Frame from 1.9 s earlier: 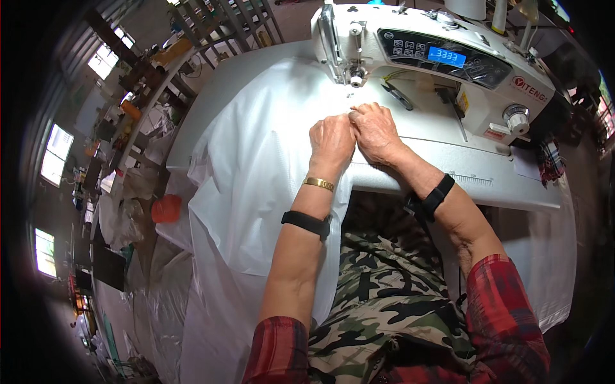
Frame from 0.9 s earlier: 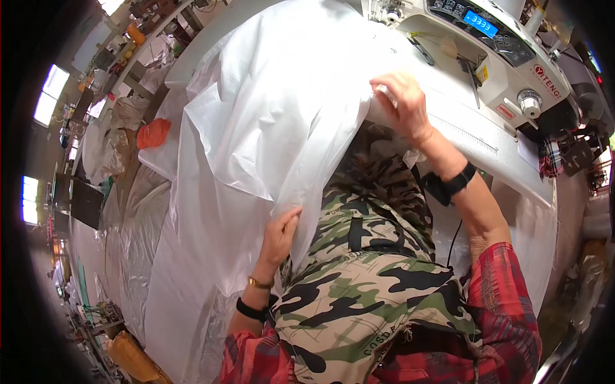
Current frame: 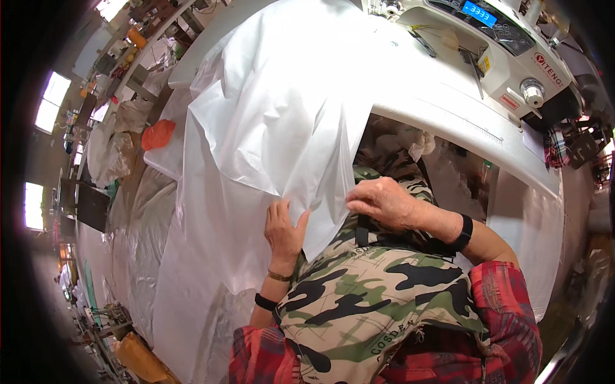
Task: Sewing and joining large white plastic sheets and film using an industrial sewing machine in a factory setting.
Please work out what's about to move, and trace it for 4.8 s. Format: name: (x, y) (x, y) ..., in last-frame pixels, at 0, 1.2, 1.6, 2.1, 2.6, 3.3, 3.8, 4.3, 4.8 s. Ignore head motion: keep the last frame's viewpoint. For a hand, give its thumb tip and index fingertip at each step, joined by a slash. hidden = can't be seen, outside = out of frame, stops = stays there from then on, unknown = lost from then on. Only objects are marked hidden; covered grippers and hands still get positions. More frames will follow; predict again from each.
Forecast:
large white plastic sheet: (269, 130) (276, 145) (274, 151) (268, 158) (265, 160) (268, 150) (270, 151) (264, 158) (257, 159)
left hand: (304, 213)/(290, 203) (281, 229)/(276, 206) (279, 208)/(277, 188) (289, 192)/(282, 180) (308, 186)/(310, 187) (321, 171)/(318, 176) (336, 167)/(325, 172) (324, 150)/(318, 160) (329, 142)/(319, 150)
right hand: (349, 207)/(352, 202) (334, 215)/(335, 194) (339, 205)/(341, 176) (348, 202)/(365, 195) (331, 167)/(355, 163) (384, 150)/(405, 143) (373, 123)/(396, 120) (364, 161)/(389, 121) (356, 129)/(364, 121)

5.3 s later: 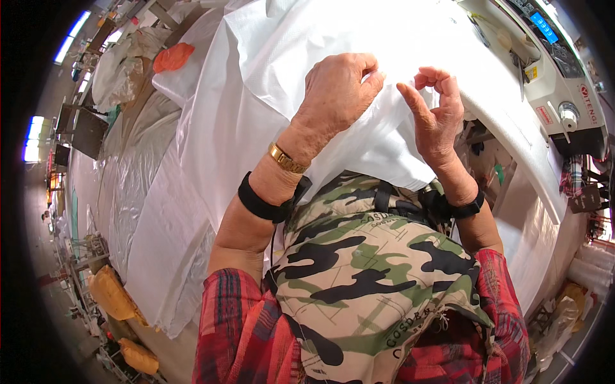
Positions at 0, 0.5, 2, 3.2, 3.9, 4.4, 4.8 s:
large white plastic sheet: (288, 77) (294, 72) (302, 76) (287, 85) (315, 19) (279, 66) (269, 87)
left hand: (382, 73)/(364, 81) (389, 75)/(378, 86) (401, 70)/(383, 83) (342, 144)/(336, 147) (359, 48)/(355, 46) (305, 152)/(312, 147) (318, 147)/(314, 146)
right hand: (399, 84)/(418, 72) (394, 82)/(400, 77) (386, 148)/(393, 155) (321, 199)/(323, 180) (310, 118)/(302, 112) (308, 138)/(305, 129) (340, 132)/(332, 119)

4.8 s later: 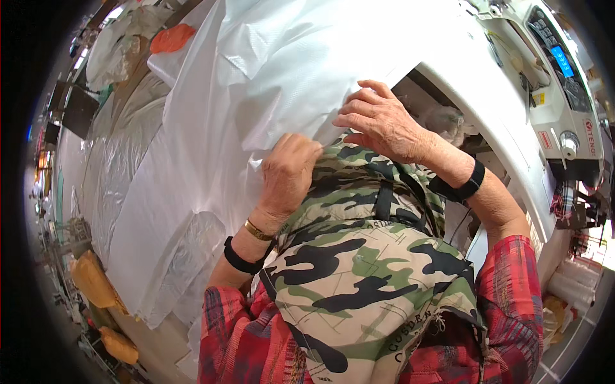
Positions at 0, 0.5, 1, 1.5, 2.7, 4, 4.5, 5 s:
large white plastic sheet: (274, 82) (272, 83) (260, 85) (263, 80) (286, 54) (323, 43) (326, 45) (319, 39)
left hand: (320, 151)/(316, 149) (310, 156)/(312, 141) (326, 159)/(320, 141) (317, 149)/(321, 138) (328, 148)/(340, 131) (310, 166)/(335, 143) (360, 177)/(356, 175) (374, 127)/(362, 129)
right hand: (345, 138)/(338, 123) (339, 124)/(343, 122) (337, 141)/(344, 128) (337, 144)/(347, 134) (363, 114)/(387, 99) (422, 46)/(429, 27) (426, 52)/(445, 43) (425, 34)/(445, 42)

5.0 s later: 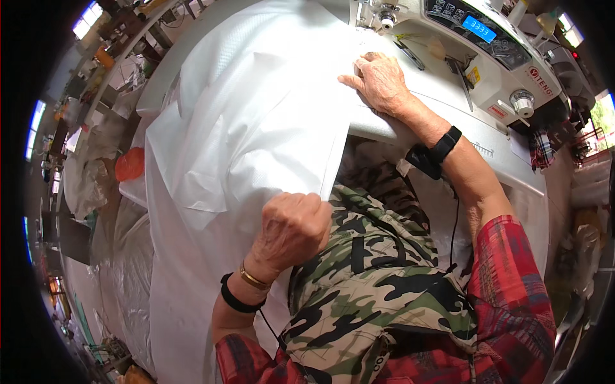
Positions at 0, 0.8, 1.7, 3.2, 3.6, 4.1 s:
large white plastic sheet: (245, 149) (235, 141) (222, 94) (218, 136) (220, 132) (223, 121)
left hand: (323, 213)/(312, 223) (351, 214)/(341, 221) (286, 195)/(291, 188) (344, 213)/(337, 223) (337, 212)/(331, 223) (336, 195)/(329, 204)
right hand: (339, 81)/(362, 75) (316, 155)/(311, 151) (274, 113)/(265, 100) (347, 104)/(355, 95) (344, 114)/(350, 100) (345, 103)/(358, 80)

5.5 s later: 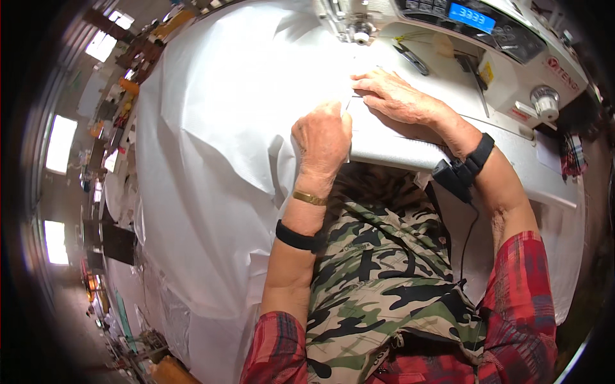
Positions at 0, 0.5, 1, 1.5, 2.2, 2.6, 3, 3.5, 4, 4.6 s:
large white plastic sheet: (231, 144) (228, 129) (229, 144) (240, 153) (235, 161) (236, 154) (230, 156) (227, 163) stops
left hand: (343, 114)/(336, 113) (340, 100)/(335, 101) (343, 97)/(333, 102) (324, 215)/(301, 193) (320, 207)/(297, 185) (329, 145)/(324, 122) (314, 128)/(317, 119) (333, 110)/(329, 114) (351, 109)/(341, 119) (343, 106)/(348, 106)
right hand: (366, 99)/(353, 88) (356, 102)/(355, 87) (354, 97)/(353, 77) (368, 95)/(370, 73) (360, 140)/(366, 94) (353, 125)/(363, 107) (358, 116)/(367, 110) (355, 116)/(362, 88) (361, 96)/(366, 96) (350, 110)/(346, 102)

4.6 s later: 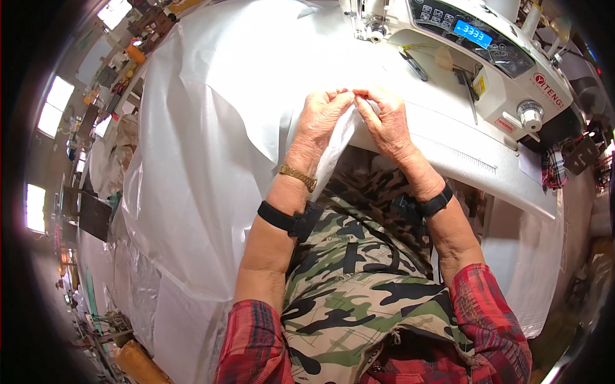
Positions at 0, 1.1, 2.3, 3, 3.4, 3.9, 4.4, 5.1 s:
large white plastic sheet: (235, 130) (232, 106) (236, 153) (229, 145) stops
left hand: (351, 95)/(355, 97) (322, 114)/(322, 114) (334, 127)/(331, 121) (330, 131)/(327, 124) (332, 129)/(335, 116) (336, 135)/(337, 134) (342, 140)/(341, 139) (347, 135)/(344, 136)
right hand: (357, 99)/(354, 91) (288, 198)/(289, 180) (350, 112)/(341, 103) (351, 115)/(341, 112) (356, 110)/(349, 108) (358, 114)/(349, 110) (359, 114)/(353, 111) (356, 116)/(342, 112)

